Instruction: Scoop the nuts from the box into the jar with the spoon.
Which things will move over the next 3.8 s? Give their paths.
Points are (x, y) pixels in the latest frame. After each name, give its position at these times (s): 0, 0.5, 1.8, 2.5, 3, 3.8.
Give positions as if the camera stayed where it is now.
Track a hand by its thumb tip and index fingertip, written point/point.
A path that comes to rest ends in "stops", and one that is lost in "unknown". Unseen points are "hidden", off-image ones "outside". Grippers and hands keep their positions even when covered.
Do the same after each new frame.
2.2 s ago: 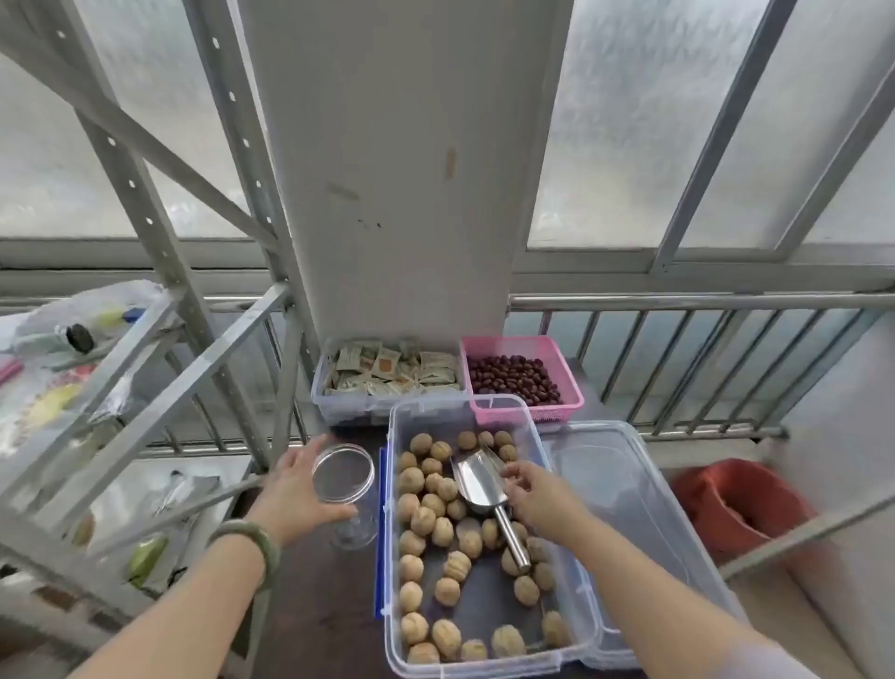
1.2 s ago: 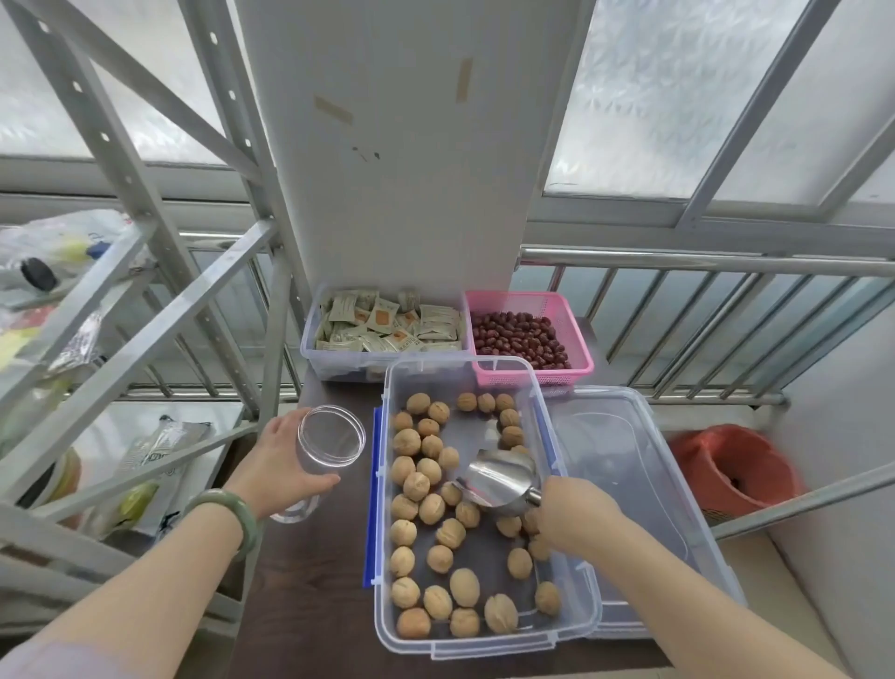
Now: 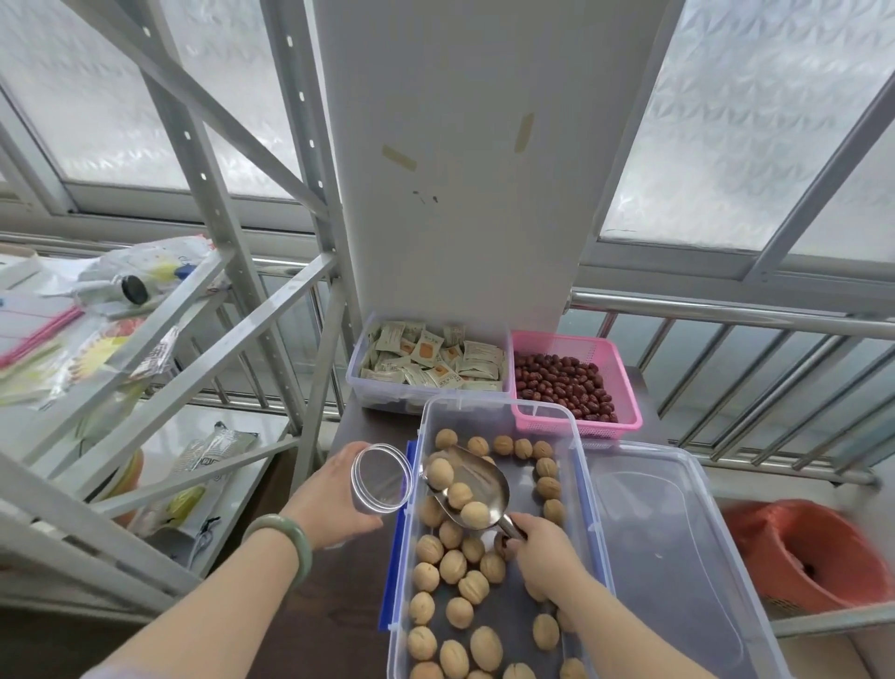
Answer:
clear plastic jar: (366, 487) (374, 475) (389, 468) (392, 453) stops
metal scoop: (473, 493) (476, 458) (520, 473) (507, 482) (478, 469) (498, 438)
left hand: (384, 516)/(377, 439) (395, 507)/(386, 421) (408, 499)/(398, 415) (410, 486)/(402, 402) stops
right hand: (512, 542)/(500, 515) (530, 506)/(510, 502) (573, 500)/(584, 523) (558, 512)/(552, 520) (510, 499)/(503, 502) (543, 483)/(524, 479)

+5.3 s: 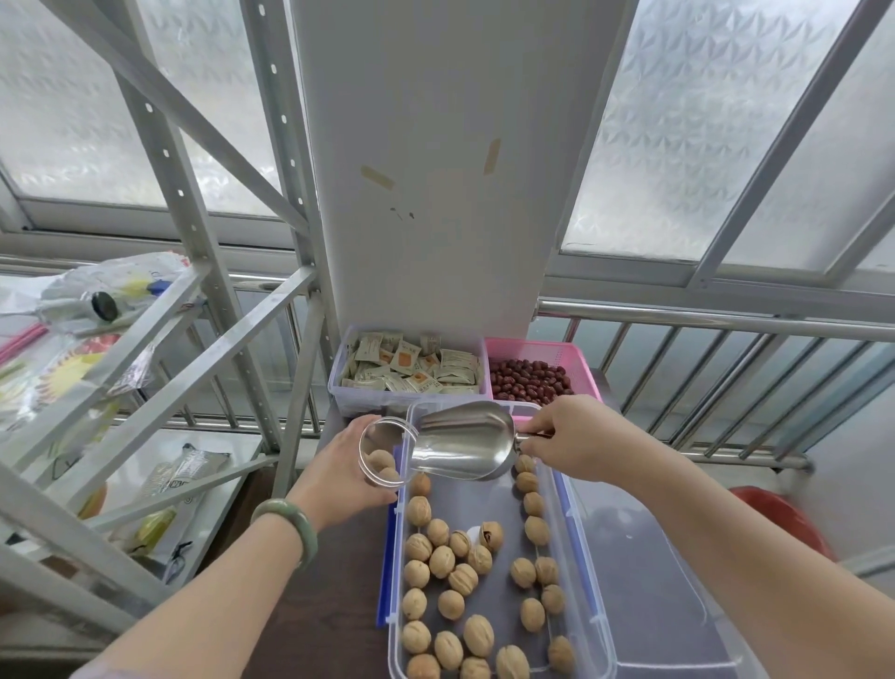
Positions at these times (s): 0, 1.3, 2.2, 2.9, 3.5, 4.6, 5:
clear plastic jar: (379, 462) (369, 484) (367, 476) (375, 471) stops
metal scoop: (468, 440) (485, 530) (470, 520) (477, 466) (456, 448) (464, 434) (507, 503)
left hand: (403, 491)/(389, 414) (391, 519)/(377, 438) (383, 512)/(372, 432) (389, 511)/(383, 428) (399, 498)/(391, 419) stops
right hand: (525, 437)/(544, 461) (526, 522)/(535, 529) (508, 524)/(505, 533) (530, 475)/(520, 481) (513, 442)/(502, 446) (527, 428)/(517, 441) (548, 502)/(556, 515)

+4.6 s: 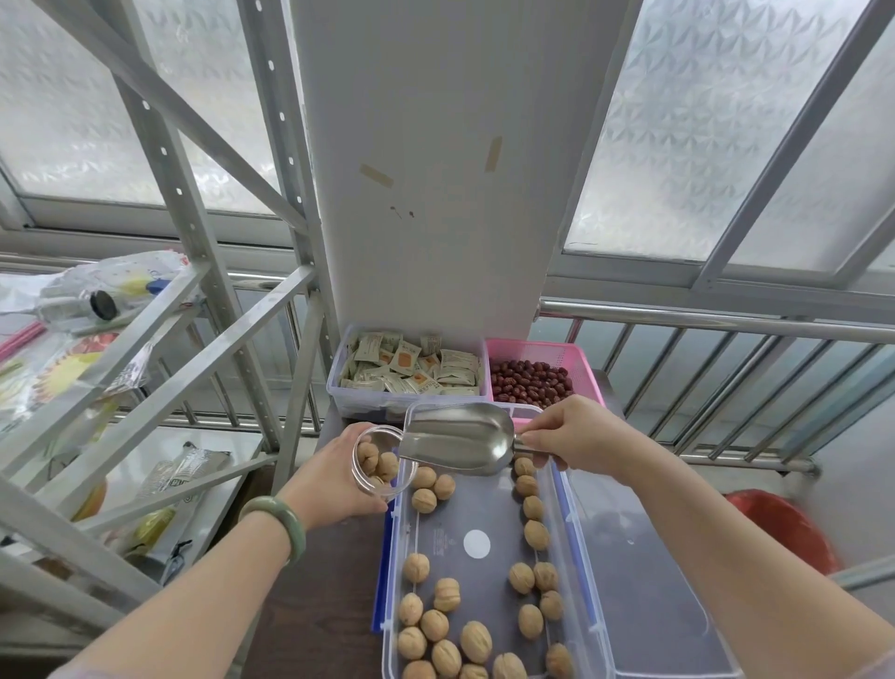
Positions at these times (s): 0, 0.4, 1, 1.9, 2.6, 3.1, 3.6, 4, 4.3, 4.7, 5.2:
metal scoop: (461, 438) (505, 508) (467, 497) (460, 457) (462, 424) (453, 433) (508, 440) (503, 562) (475, 558) (457, 522) (454, 487)
right hand: (525, 433)/(515, 446) (547, 507)/(555, 521) (505, 503)/(510, 517) (503, 483)/(490, 486) (516, 418)/(520, 439) (508, 423)/(545, 440) (559, 435)/(578, 453) (544, 530)/(548, 517) (528, 547)/(540, 560) (492, 528)/(500, 546) (492, 525)/(486, 526)

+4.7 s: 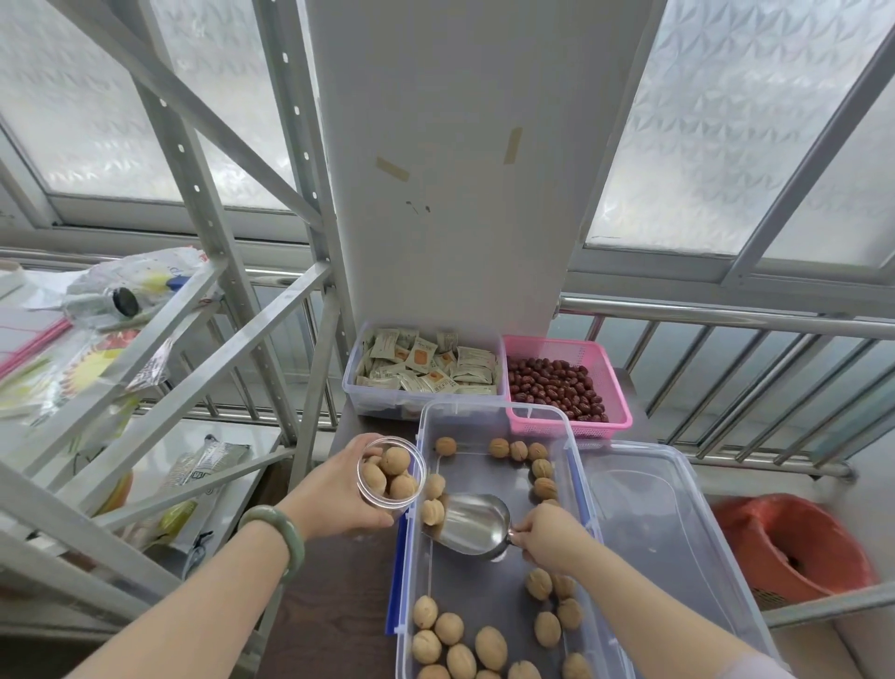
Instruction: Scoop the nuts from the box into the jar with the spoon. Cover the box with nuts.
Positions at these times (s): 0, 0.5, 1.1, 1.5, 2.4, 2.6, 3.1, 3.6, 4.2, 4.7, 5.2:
clear plastic jar: (383, 482) (380, 480) (376, 479) (375, 470) (386, 461) (387, 457) (380, 457) (373, 482) (365, 474) stops
metal scoop: (473, 525) (469, 489) (466, 471) (475, 452) (444, 430) (453, 439) (496, 424) (500, 482) (495, 504) stops
left hand: (397, 523)/(395, 441) (391, 518)/(390, 438) (389, 519)/(387, 438) (387, 507)/(384, 432) (405, 496)/(394, 420) (405, 493)/(391, 421) (399, 493)/(381, 421) (390, 513)/(368, 445) (386, 449)/(345, 412) (448, 421)/(449, 389) (669, 530)/(636, 492)
right hand: (509, 533)/(516, 552) (509, 529)/(502, 530) (492, 507)/(488, 506) (510, 493)/(494, 485) (516, 427)/(502, 447) (525, 430)/(510, 448) (570, 429)/(553, 443) (541, 531)/(524, 531) (534, 554)/(517, 538) (640, 483)/(641, 447) (800, 573)/(784, 538)

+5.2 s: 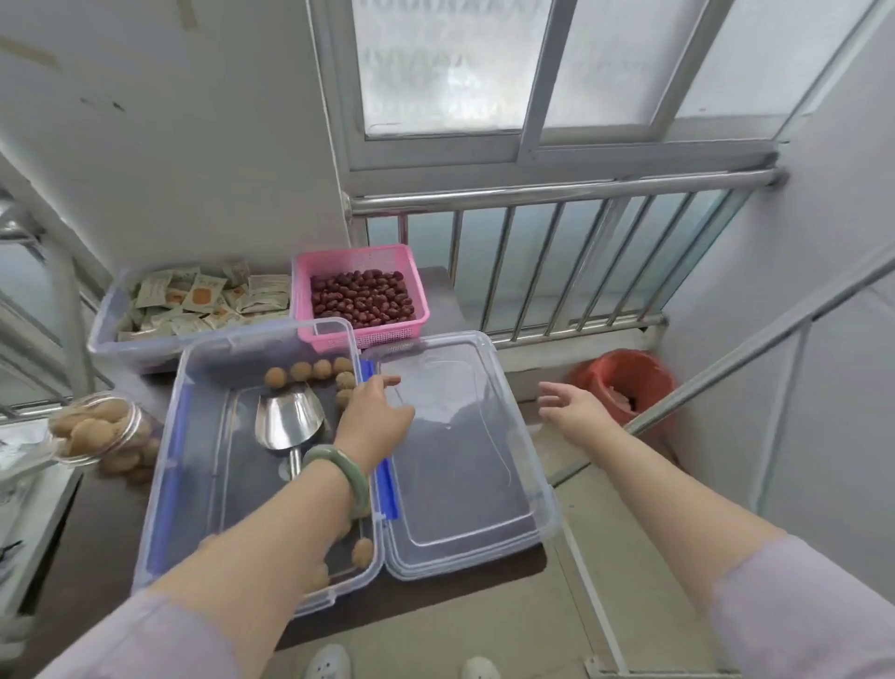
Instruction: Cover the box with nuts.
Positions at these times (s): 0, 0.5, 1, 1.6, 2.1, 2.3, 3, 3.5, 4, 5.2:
clear plastic box lid: (454, 451) (454, 451) (504, 458) (465, 382) (275, 452) (265, 472) (258, 467) (262, 463) (298, 462) (297, 462)
left hand: (413, 407)/(400, 380) (452, 463)/(423, 435) (457, 454)/(417, 435) (391, 369)/(372, 369) (186, 428)/(176, 435) (178, 464)/(171, 471) (167, 454)/(163, 465) (174, 453)/(158, 447) (212, 453)/(190, 493) (210, 451)/(186, 485)
right hand: (544, 412)/(540, 386) (527, 441)/(526, 419) (555, 442)/(560, 422) (528, 347)/(523, 333) (354, 406)/(367, 409) (347, 436)/(357, 450) (327, 431)/(343, 433) (331, 430)/(359, 420) (360, 421)/(426, 415) (366, 425)/(397, 417)

